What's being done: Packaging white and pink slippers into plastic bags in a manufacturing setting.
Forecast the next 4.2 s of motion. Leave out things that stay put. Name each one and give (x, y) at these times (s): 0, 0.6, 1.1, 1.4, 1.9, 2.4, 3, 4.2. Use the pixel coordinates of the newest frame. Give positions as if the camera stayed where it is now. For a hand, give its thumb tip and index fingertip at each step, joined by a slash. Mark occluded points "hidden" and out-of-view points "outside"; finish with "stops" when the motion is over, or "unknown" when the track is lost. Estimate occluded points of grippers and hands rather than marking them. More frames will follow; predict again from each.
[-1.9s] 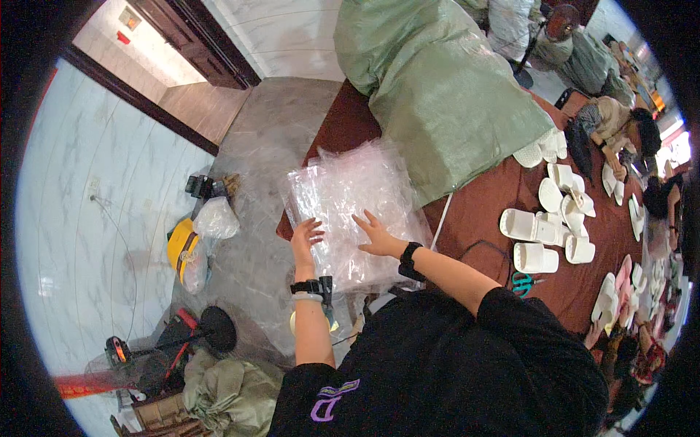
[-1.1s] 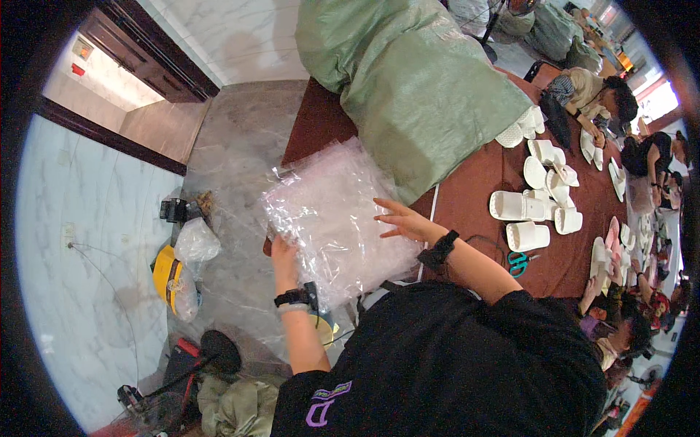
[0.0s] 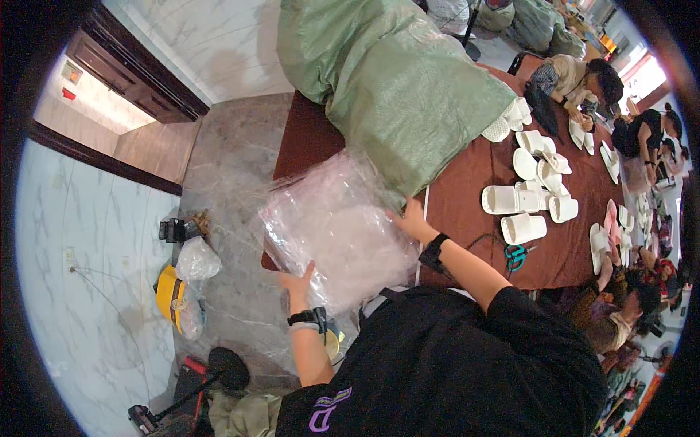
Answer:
stack of clear plastic bags: (337, 232) (331, 230) (338, 230) (333, 234) (332, 234) (316, 240) (312, 245) (320, 235)
clear plastic bag: hidden hidden hidden hidden hidden hidden (479, 125) (595, 134)
pair of white slippers: hidden hidden hidden hidden hidden hidden (451, 125) (572, 149)
left hand: (311, 263)/(274, 264) (327, 274)/(289, 266) (341, 315)/(319, 306) (358, 301)/(331, 291) (331, 298)/(340, 286) (335, 291)/(335, 288) (314, 294)/(323, 301) (324, 289)/(330, 287)
right hand: (386, 217)/(400, 195) (378, 250)/(360, 225) (374, 248)/(362, 219) (376, 246)/(359, 222) (374, 252)/(359, 223) (418, 187)/(415, 179) (489, 120)/(490, 123) (630, 97)/(626, 91)

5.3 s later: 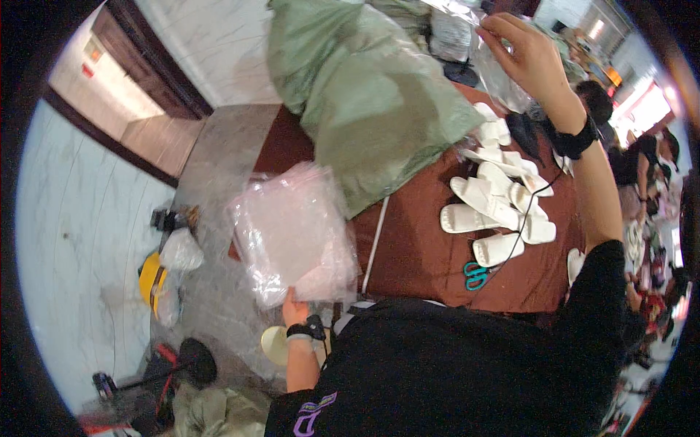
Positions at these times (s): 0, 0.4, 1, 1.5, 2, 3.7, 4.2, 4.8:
stack of clear plastic bags: (293, 235) (301, 236) (279, 242) (289, 240) (285, 239) (302, 231) (304, 227) (292, 228)
clear plastic bag: (487, 55) (296, 150) (273, 239) (293, 239) (286, 240) hidden hidden hidden
left hand: (289, 287)/(295, 286) (294, 286)/(297, 283) (298, 297)/(303, 295) (284, 293)/(293, 292) (294, 299)/(293, 299) (293, 292)/(284, 288) (256, 299)/(270, 292) (259, 286)/(248, 285)
right hand: (488, 40)/(487, 29) (293, 249)/(290, 248) (294, 299)/(276, 287) (341, 284)/(331, 269) (326, 283)/(333, 281) (338, 218)/(358, 207) (354, 231)/(364, 222) (335, 233)/(357, 214)

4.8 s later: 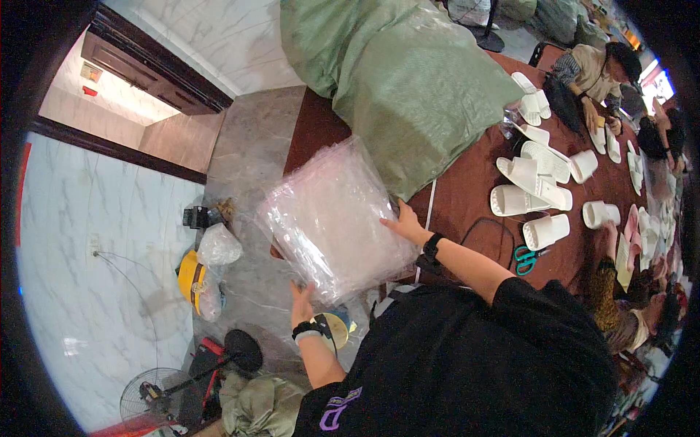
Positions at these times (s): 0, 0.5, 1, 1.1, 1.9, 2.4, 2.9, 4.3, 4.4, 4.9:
stack of clear plastic bags: (337, 222) (328, 231) (334, 226) (331, 229) (359, 217) (352, 222) (362, 222) stops
clear plastic bag: (511, 123) (511, 123) (510, 119) (502, 115) (513, 182) (502, 208) (517, 201) (584, 144) (558, 132) (322, 206)
pink slipper: hidden hidden hidden hidden (435, 198) (464, 223) (464, 204) (495, 179) (475, 186) (475, 186)
pink slipper: hidden hidden hidden hidden (473, 175) (477, 182) (480, 178) (490, 161) (474, 155) (474, 155)
left hand: (307, 283)/(294, 281) (291, 289)/(293, 286) (325, 296)/(333, 297) (326, 299)/(330, 301) (371, 249)/(357, 228) (379, 253)/(361, 230) (443, 206)/(449, 186) (487, 63)/(479, 64) (407, 63)/(398, 63) (292, 272)/(286, 270)
right hand: (381, 221)/(402, 198) (398, 202)/(402, 193) (490, 130)/(492, 125) (486, 124)/(487, 119) (521, 233)/(510, 231) (524, 232)/(533, 212) (478, 237)/(473, 230) (620, 138)/(623, 118) (599, 119)/(600, 97) (396, 213)/(387, 218)

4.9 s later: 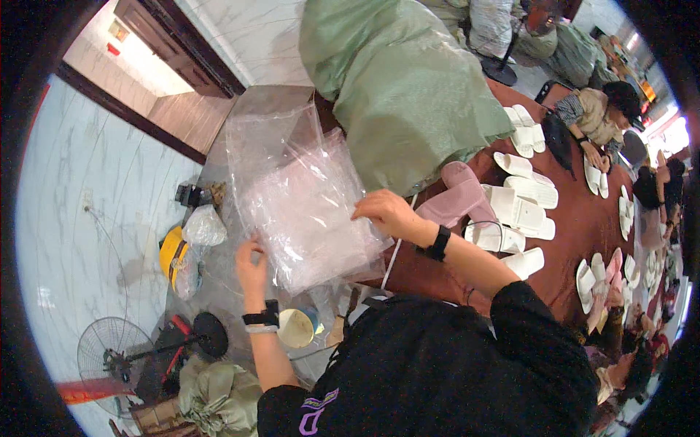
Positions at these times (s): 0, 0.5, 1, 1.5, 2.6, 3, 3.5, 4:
stack of clear plastic bags: (315, 219) (317, 211) (317, 216) (304, 217) (336, 214) stops
large green woven sack: (399, 93) (399, 93) (399, 93) (399, 93) (405, 74) (398, 55) (389, 55) (386, 55)
clear plastic bag: (301, 191) (316, 207) hidden hidden hidden hidden hidden hidden
pink slipper: (451, 204) (451, 204) (456, 206) (465, 201) (542, 219) stops
left hand: (265, 252)/(260, 248) (312, 256)/(305, 238) (341, 241)/(321, 222) (318, 236)/(301, 217) (351, 194)/(325, 160) (399, 104)/(386, 91) (379, 84)/(373, 83) (399, 80)/(392, 82)
right hand: (369, 213)/(360, 215) (375, 253)/(365, 252) (422, 220)/(440, 223) (429, 225)/(441, 204) (453, 83)/(445, 84) (459, 64)/(455, 63) (446, 32)/(453, 32) (439, 75)/(437, 68)

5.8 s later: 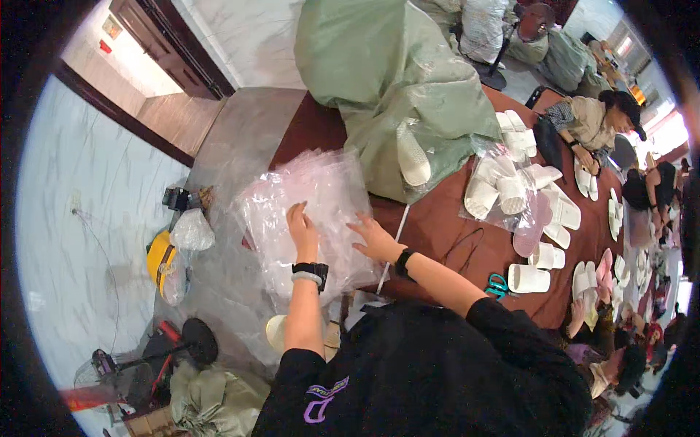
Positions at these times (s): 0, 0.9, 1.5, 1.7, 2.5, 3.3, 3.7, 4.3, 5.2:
clear plastic bag: (498, 191) (498, 191) (498, 191) (498, 191) (535, 174) (451, 129) (305, 219) (299, 221) hidden
pair of white slippers: (494, 188) (494, 188) (494, 188) (494, 188) (522, 172) (523, 164) stops
clear plastic bag: (418, 156) (418, 156) (418, 156) (418, 156) (418, 156) (418, 156) (418, 156) (418, 156) (443, 173)
pair of white slippers: (412, 156) (412, 156) (412, 156) (412, 156) (412, 156) (412, 156) (412, 156) (412, 156) (435, 172)
left hand: (312, 217)/(305, 205) (334, 214)/(315, 196) (301, 264)/(273, 247) (293, 265)/(267, 247) (329, 255)/(307, 222) (333, 248)/(308, 224) (263, 235)/(280, 226) (336, 253)/(310, 221) (336, 258)/(306, 226)
right hand: (358, 244)/(350, 223) (356, 255)/(344, 226) (355, 263)/(344, 226) (383, 233)/(386, 211) (545, 175)/(542, 177) (407, 223)/(395, 222) (326, 275)/(331, 273) (340, 284)/(331, 281) (472, 166)/(468, 169)

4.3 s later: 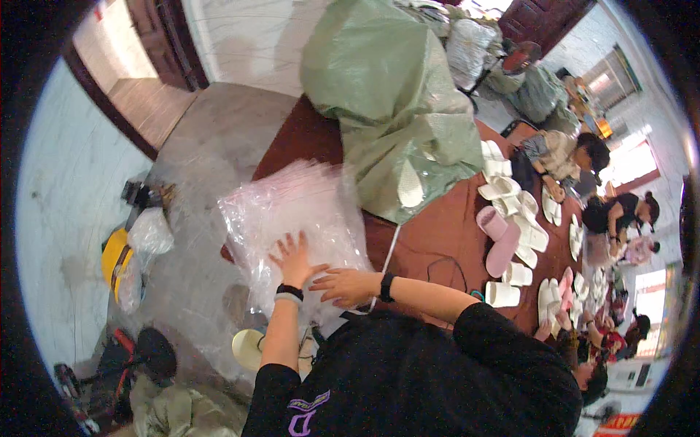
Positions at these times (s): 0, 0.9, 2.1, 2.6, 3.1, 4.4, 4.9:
clear plastic bag: (412, 184) (451, 198) (581, 204) (535, 213) (497, 168) (475, 173) (533, 171)
pair of white slippers: (409, 184) (448, 195) (564, 225) (516, 224) (498, 207) (504, 212) (504, 212)
right hand: (337, 300)/(327, 297) (469, 194)/(464, 196) (600, 170)/(604, 165) (546, 230)/(546, 228) (497, 190)/(507, 180) (447, 218)/(451, 199) (536, 194)/(540, 186)

